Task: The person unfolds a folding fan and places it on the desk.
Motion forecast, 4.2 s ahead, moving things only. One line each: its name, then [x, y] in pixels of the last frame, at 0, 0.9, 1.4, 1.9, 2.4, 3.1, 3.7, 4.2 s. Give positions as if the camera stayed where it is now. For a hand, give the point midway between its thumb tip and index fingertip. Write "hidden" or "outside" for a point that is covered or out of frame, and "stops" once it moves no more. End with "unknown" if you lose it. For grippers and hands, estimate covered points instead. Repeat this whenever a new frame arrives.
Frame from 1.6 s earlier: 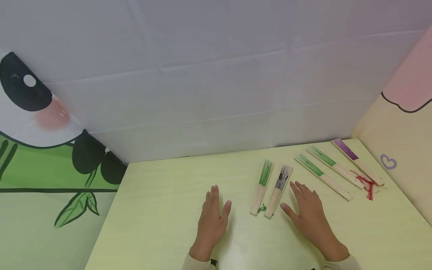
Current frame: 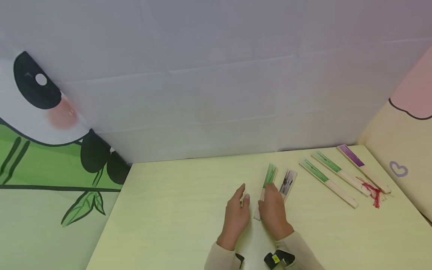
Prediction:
green folding fan: [267, 189] [258, 192] [251, 195] [253, 199] [250, 194] [250, 184] [246, 179] [239, 176]
left hand: [240, 189] [247, 194] [243, 194] [244, 197] [238, 195] [227, 194] [218, 195] [210, 196]
right hand: [256, 190] [255, 190] [249, 196] [249, 196] [253, 193] [265, 184] [267, 186] [262, 187]

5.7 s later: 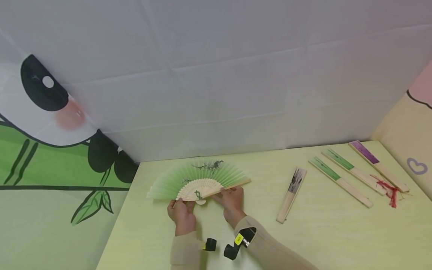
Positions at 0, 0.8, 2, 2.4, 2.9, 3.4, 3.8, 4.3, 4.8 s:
white floral folding fan: [291, 195] [291, 195] [291, 195] [291, 195] [298, 201] [300, 199] [296, 203] [292, 205] [285, 204]
left hand: [173, 196] [171, 199] [230, 192] [253, 193] [266, 189] [271, 189] [277, 193] [274, 196] [261, 197]
right hand: [217, 184] [225, 191] [276, 185] [290, 188] [289, 193] [287, 194] [283, 196] [278, 198] [278, 196]

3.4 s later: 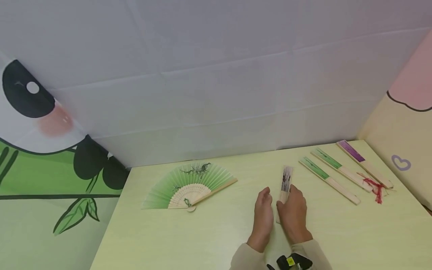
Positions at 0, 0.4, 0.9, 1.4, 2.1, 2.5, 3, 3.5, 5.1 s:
white floral folding fan: [285, 194] [280, 195] [274, 198] [267, 196] [256, 189] [252, 188] [246, 187] [235, 191] [187, 233]
left hand: [263, 190] [269, 193] [266, 197] [253, 198] [233, 198] [227, 199] [216, 204] [204, 212] unknown
right hand: [278, 194] [275, 197] [270, 199] [269, 197] [270, 193] [269, 193] [265, 198] [255, 203] [208, 239]

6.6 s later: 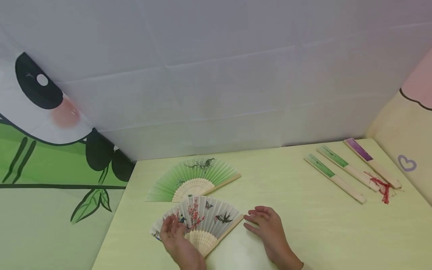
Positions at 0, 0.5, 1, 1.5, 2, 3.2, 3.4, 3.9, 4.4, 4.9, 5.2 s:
green folding fan: [335, 178] [335, 178] [335, 178] [335, 178] [335, 178] [333, 180] [334, 182] [318, 185] [304, 187] [296, 188] [290, 183]
left hand: [171, 218] [220, 194] [237, 191] [247, 187] [255, 184] [280, 182] [287, 182] [299, 185] [297, 186] [286, 189] [277, 185]
right hand: [248, 210] [274, 193] [288, 188] [304, 180] [319, 177] [330, 181] [328, 183] [314, 186] [300, 188] [295, 187] [296, 183]

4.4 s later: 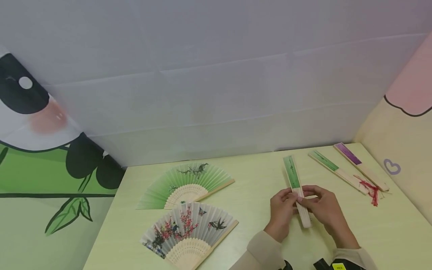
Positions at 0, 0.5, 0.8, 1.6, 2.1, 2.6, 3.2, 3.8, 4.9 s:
green folding fan: [297, 191] [289, 192] [283, 187] [275, 177] [272, 172] [268, 168] [270, 168] [271, 171] [270, 173]
left hand: [290, 190] [280, 193] [271, 189] [254, 184] [249, 182] [244, 183] [245, 184] [246, 187] [255, 191]
right hand: [293, 192] [288, 191] [289, 187] [290, 180] [289, 178] [288, 176] [291, 179] [293, 179] [303, 181]

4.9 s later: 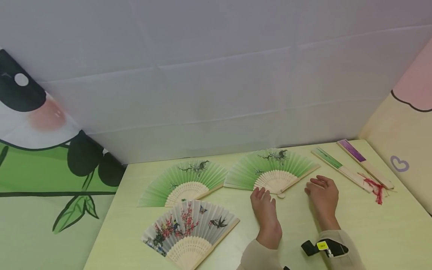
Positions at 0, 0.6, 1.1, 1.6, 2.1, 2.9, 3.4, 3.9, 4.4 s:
green folding fan: [342, 169] [342, 169] [342, 169] [343, 169] [342, 170] [329, 180] [316, 184] [301, 187] [292, 187]
left hand: [257, 189] [283, 185] [291, 183] [299, 182] [309, 182] [317, 183] [308, 185] [293, 190] [277, 193]
right hand: [306, 179] [328, 173] [337, 170] [342, 169] [341, 171] [326, 183] [312, 188] [299, 189] [295, 191]

